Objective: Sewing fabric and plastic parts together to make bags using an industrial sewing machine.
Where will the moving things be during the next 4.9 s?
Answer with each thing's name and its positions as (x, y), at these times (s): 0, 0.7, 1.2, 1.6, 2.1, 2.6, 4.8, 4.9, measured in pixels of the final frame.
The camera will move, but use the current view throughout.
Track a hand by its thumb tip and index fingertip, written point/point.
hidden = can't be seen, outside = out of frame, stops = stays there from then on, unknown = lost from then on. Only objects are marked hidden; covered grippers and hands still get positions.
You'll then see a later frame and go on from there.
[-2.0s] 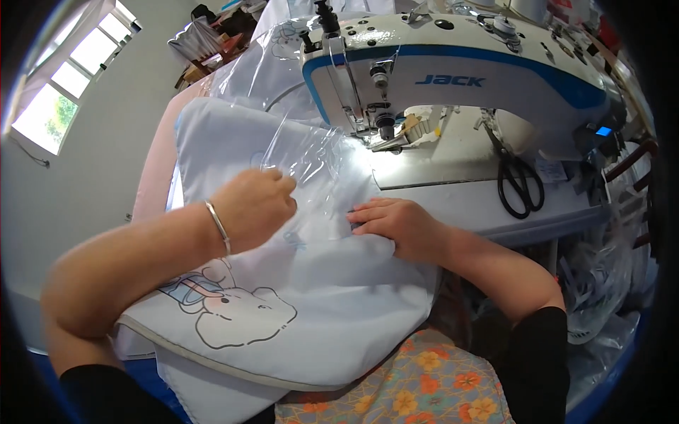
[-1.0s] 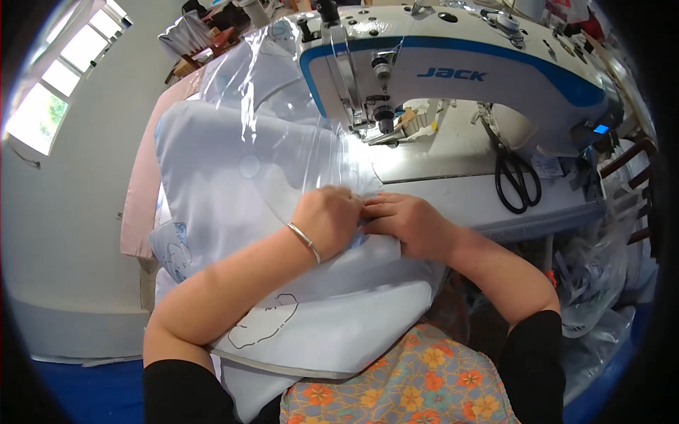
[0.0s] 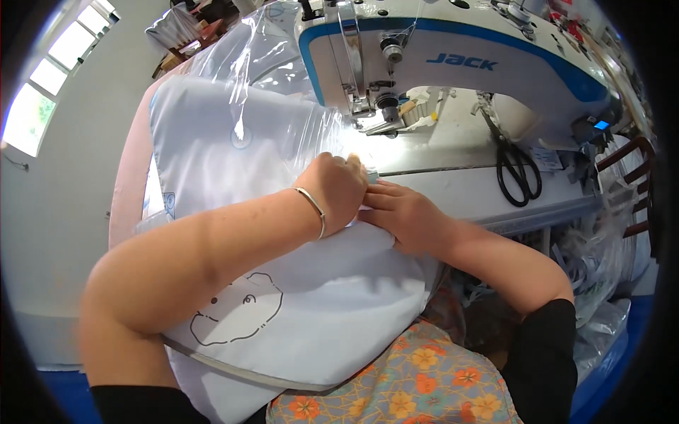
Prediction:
pale blue printed fabric bag with clear plastic panel: (284, 196) (288, 213) (277, 205) (272, 210) (275, 204) (271, 204) (242, 197) (245, 197)
left hand: (341, 196)/(351, 175) (343, 163)/(346, 159) (326, 163)/(336, 153) (351, 178)/(351, 174) (354, 170)/(355, 168) (355, 162)/(355, 160) (236, 163)/(245, 123) (254, 188)/(270, 153)
right hand: (377, 227)/(356, 215) (378, 207)/(351, 195) (361, 199)/(336, 193) (377, 201)/(360, 196) (373, 193)/(361, 188) (370, 183)/(361, 176) (371, 177)/(355, 169) (372, 177)/(355, 169)

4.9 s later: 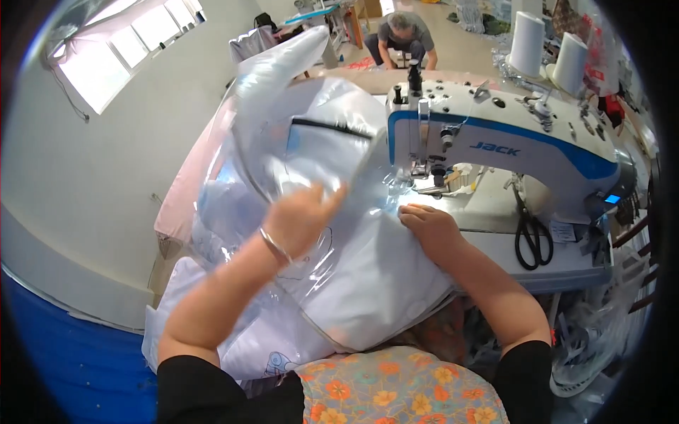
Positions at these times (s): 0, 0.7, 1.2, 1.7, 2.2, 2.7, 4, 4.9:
pale blue printed fabric bag with clear plastic panel: (308, 217) (311, 230) (313, 232) (304, 236) (309, 240) (336, 254) (335, 239) (332, 241)
left hand: (318, 212)/(338, 188) (303, 234)/(316, 214) (296, 231)/(304, 219) (294, 239)/(302, 227) (290, 245)/(293, 235) (399, 246)/(394, 208) (373, 179)/(380, 172) (389, 206)/(395, 197)
right hand: (413, 226)/(401, 217) (423, 228)/(404, 214) (423, 223)/(405, 211) (428, 224)/(416, 209) (451, 313)/(460, 290) (447, 312)/(444, 296) (421, 260)/(416, 247) (414, 252)/(413, 235)

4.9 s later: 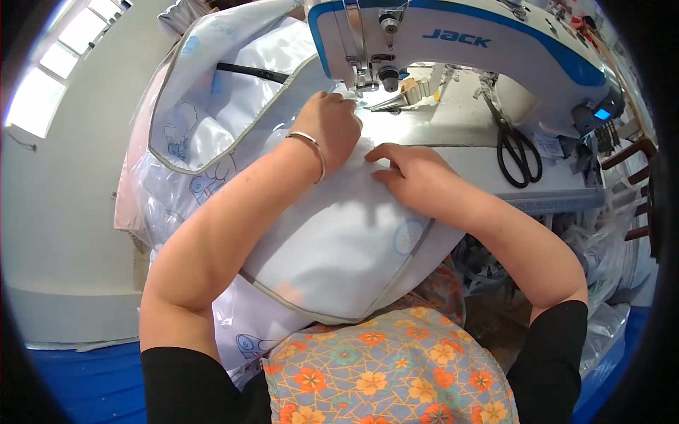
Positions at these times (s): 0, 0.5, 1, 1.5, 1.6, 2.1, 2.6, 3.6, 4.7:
left hand: (342, 130)/(349, 120) (357, 154)/(365, 145) (362, 150)/(363, 146) (361, 126)/(358, 122) (357, 127)/(353, 123) (360, 143)/(362, 138) (354, 136)/(352, 137) (337, 130)/(334, 129) (335, 130)/(339, 121)
right hand: (379, 177)/(375, 159) (387, 184)/(379, 175) (391, 162)/(380, 156) (366, 164)/(361, 153) (368, 169)/(360, 157) (386, 168)/(374, 157) (384, 157)/(374, 149) (391, 157)/(379, 149) (381, 159)/(375, 151)

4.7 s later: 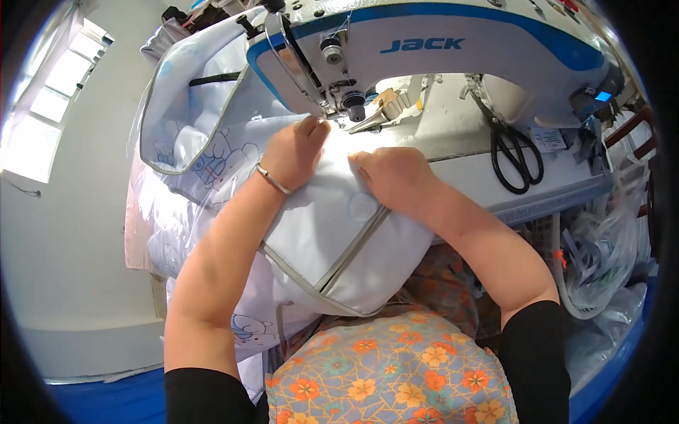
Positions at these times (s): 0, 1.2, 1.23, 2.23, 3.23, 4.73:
pale blue printed fabric bag with clear plastic panel: (265, 185) (264, 183) (264, 184) (264, 186) (253, 197) (219, 157)
left hand: (318, 142)/(321, 133) (336, 153)/(336, 154) (336, 152)/(336, 154) (328, 155)/(330, 155) (316, 300)/(296, 258) (120, 158)/(114, 159)
right hand: (364, 169)/(360, 162) (369, 157)/(363, 152) (370, 157)/(363, 152) (373, 166)/(367, 162) (362, 162)/(359, 154) (237, 230)/(240, 218)

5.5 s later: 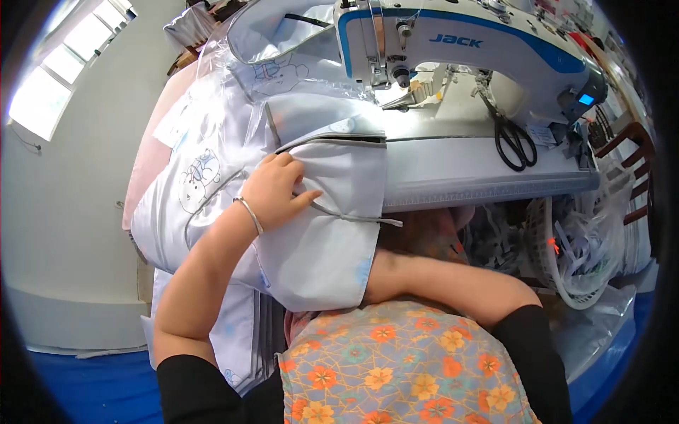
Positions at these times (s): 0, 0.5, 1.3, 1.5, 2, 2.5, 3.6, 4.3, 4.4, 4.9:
pale blue printed fabric bag with clear plastic panel: (265, 164) (259, 159) (254, 182) (250, 177) (257, 177) (271, 183) (276, 175) (258, 149) (259, 147) (250, 152)
left hand: (314, 195)/(294, 186) (335, 173)/(322, 158) (254, 149)/(241, 120) (215, 149)/(214, 133) (339, 334)/(320, 331) (379, 137)/(367, 126) (381, 153)/(381, 147) (355, 148)/(361, 142) (357, 144)/(360, 139) (353, 146)/(353, 143)
right hand: (338, 304)/(314, 280) (305, 255)/(283, 255) (341, 181)/(335, 150) (316, 198)/(308, 167) (360, 199)/(344, 191) (360, 232)/(358, 247) (393, 218)/(380, 208) (368, 209)/(361, 200) (361, 205)/(357, 199) (583, 241)/(587, 239)

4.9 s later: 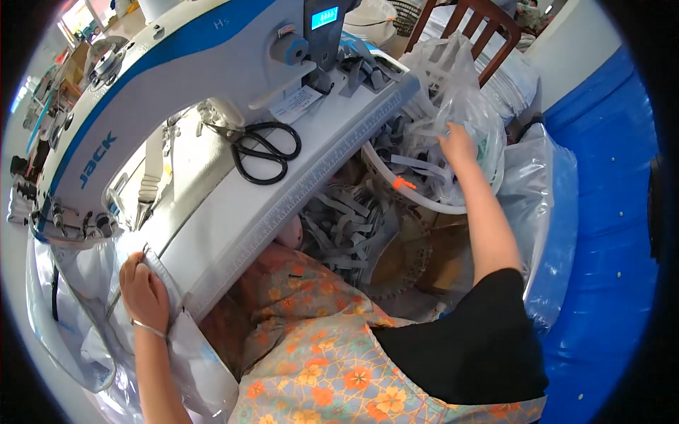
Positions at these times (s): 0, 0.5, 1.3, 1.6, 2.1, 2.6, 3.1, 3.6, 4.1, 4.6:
pale blue printed fabric bag with clear plastic panel: (111, 323) (128, 319) (120, 331) (120, 331) (135, 346) (130, 347) (133, 328) (136, 328) (140, 322) (136, 330)
white fabric strap: hidden hidden (354, 202) (227, 348) outside (215, 359) hidden hidden hidden hidden
left hand: (148, 274)/(147, 271) (180, 295)/(165, 277) (227, 275)/(238, 276) (163, 298)/(217, 252) outside (148, 288)/(148, 285) (138, 270)/(139, 264) (146, 252)/(143, 250) (148, 250)/(144, 248) (132, 289)/(121, 267)
right hand: (440, 136)/(444, 129) (460, 128)/(460, 125) (383, 197)/(384, 194) (200, 339)/(227, 334) (218, 333)/(193, 337) (88, 366)/(85, 366) (208, 317)/(178, 308) (177, 319)/(164, 319) (167, 278)/(162, 273) (166, 283)/(156, 278)

